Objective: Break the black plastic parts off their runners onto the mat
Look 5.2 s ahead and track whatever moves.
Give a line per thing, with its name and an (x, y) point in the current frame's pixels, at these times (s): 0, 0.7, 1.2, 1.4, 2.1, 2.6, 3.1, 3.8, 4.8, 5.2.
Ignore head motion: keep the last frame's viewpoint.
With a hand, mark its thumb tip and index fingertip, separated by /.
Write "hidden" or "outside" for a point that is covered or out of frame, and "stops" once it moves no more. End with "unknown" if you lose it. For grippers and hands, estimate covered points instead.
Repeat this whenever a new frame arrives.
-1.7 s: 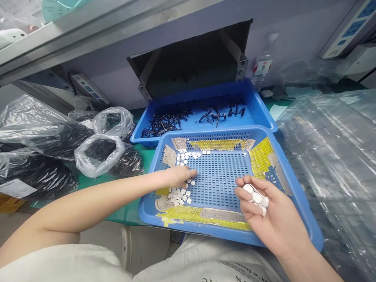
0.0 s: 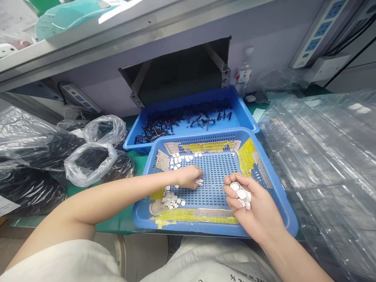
handful of small white plastic caps: (241, 194) (237, 189) (239, 191) (239, 193) (239, 191) (253, 199) hidden outside hidden hidden
handful of small white plastic caps: hidden hidden hidden hidden (186, 158) (186, 158) (186, 158) (199, 157) (210, 166) (228, 186)
left hand: (194, 185)/(198, 182) (207, 178)/(205, 174) (193, 175)/(192, 166) (178, 191)/(174, 180) (183, 181)/(178, 175) (250, 177)/(247, 163) (182, 166)/(187, 164) (197, 161)/(196, 163) (224, 156)/(219, 163) (227, 158)/(225, 160)
right hand: (234, 176)/(235, 179) (235, 174)/(235, 169) (232, 171)/(231, 175) (231, 173)/(232, 178) (231, 173)/(230, 175) (247, 178)/(246, 180) unknown

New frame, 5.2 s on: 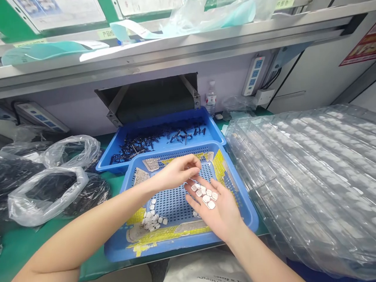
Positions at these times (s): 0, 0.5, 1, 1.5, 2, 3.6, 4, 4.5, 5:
handful of small white plastic caps: (205, 195) (206, 191) (213, 188) (217, 190) outside (275, 230) (227, 204) (229, 196) (226, 205)
left hand: (198, 168)/(198, 170) (182, 175)/(185, 171) (182, 169)/(184, 169) (181, 171)/(180, 168) (183, 167)/(187, 169) (205, 204)/(204, 202) (225, 186)/(220, 184) (197, 214)/(199, 209) (171, 208)/(180, 207)
right hand: (208, 179)/(196, 176) (218, 174)/(196, 171) (222, 177)/(206, 171) (218, 179)/(212, 172) (348, 188)/(351, 177) (250, 205)/(254, 208) (222, 182)/(221, 180) (221, 180)/(221, 182) (214, 185)/(211, 193)

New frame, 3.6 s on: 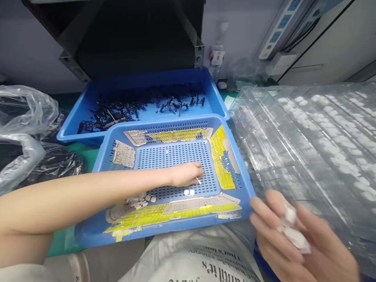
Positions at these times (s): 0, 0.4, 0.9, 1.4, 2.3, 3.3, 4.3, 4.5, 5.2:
handful of small white plastic caps: (293, 230) (224, 187) (230, 180) (224, 191) (219, 197) (219, 196) (220, 195) (220, 195) (215, 197)
small bunch of white plastic caps: hidden hidden hidden (164, 184) (147, 184) (153, 177) (160, 174) stops
left hand: (198, 184)/(198, 182) (233, 172)/(226, 170) (189, 194)/(191, 188) (160, 189)/(171, 187) (148, 191)/(153, 191) (160, 184)/(154, 184) (168, 169)/(165, 171) stops
right hand: (271, 204)/(276, 208) (225, 165)/(226, 164) (228, 164)/(228, 168) (218, 171)/(214, 181) (213, 178)/(207, 191) (212, 177)/(206, 190) (213, 175)/(208, 190) (214, 175)/(208, 191) (209, 178)/(204, 191)

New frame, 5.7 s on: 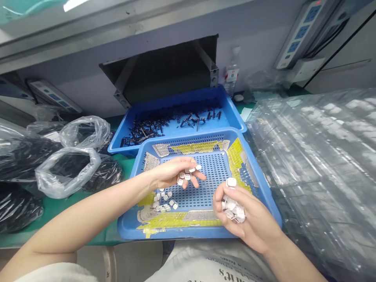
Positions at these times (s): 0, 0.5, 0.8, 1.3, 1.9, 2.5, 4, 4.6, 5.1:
handful of small white plastic caps: (233, 207) (235, 210) (235, 210) (233, 208) (231, 195) (234, 194) (233, 195) (231, 193) (228, 188)
small bunch of white plastic caps: (188, 175) (216, 171) (214, 169) (214, 170) (202, 165) (215, 182) (216, 175) (214, 171) (211, 167)
left hand: (199, 166)/(195, 170) (229, 165)/(222, 169) (227, 162)/(221, 166) (234, 179)/(222, 177) (222, 159)/(217, 164) (227, 184)/(228, 186) (228, 178)/(214, 176) (227, 171)/(216, 174) (225, 169)/(217, 171)
right hand: (221, 186)/(218, 199) (223, 187)/(218, 198) (223, 186)/(219, 197) (220, 187)/(216, 196) (235, 173)/(215, 169) (234, 173)/(234, 174) (236, 173)/(217, 166) (235, 174)/(219, 168) (238, 205)/(224, 169)

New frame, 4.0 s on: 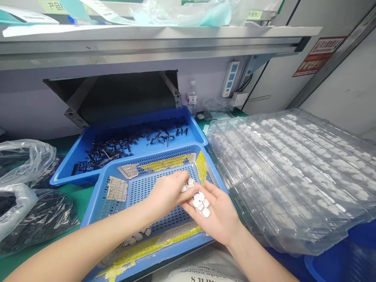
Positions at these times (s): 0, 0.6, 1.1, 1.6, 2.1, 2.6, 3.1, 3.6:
handful of small white plastic caps: (200, 202) (198, 200) (193, 196) (195, 196) (197, 196) (195, 196) (196, 200) (197, 198)
small bunch of white plastic caps: (185, 186) (183, 183) (180, 180) (174, 176) (171, 175) (170, 183) (175, 186) (174, 184)
left hand: (195, 187)/(183, 188) (193, 181)/(184, 186) (191, 180)/(185, 183) (190, 173)/(184, 181) (187, 165)/(182, 180) (182, 166)/(186, 174) (184, 165)/(193, 180) (175, 154)/(193, 178)
right hand: (201, 181)/(185, 178) (200, 182)/(187, 179) (202, 209)/(189, 180) (194, 191)/(188, 180) (191, 186)/(189, 180) (190, 184)/(188, 181) (192, 182)/(185, 180) (194, 180)/(188, 181)

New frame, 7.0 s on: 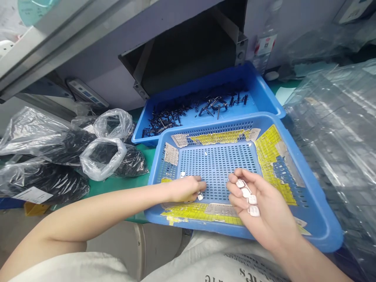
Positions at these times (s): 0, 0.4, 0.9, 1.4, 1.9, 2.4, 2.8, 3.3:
handful of small white plastic caps: (248, 197) (239, 193) (245, 193) (242, 188) (242, 189) (242, 190) (239, 189) (238, 191)
left hand: (195, 194)/(200, 195) (220, 178)/(230, 175) (184, 200)/(185, 192) (186, 185)/(191, 185) (186, 181)/(185, 173) (183, 190)/(182, 190) (223, 180)/(219, 177) (180, 193)/(186, 189)
right hand: (238, 172)/(239, 174) (235, 166)/(227, 166) (235, 170)/(235, 170) (237, 169)/(235, 167) (236, 172)/(233, 169) (236, 171)/(235, 170) (233, 169)/(228, 165) (230, 173)/(225, 167)

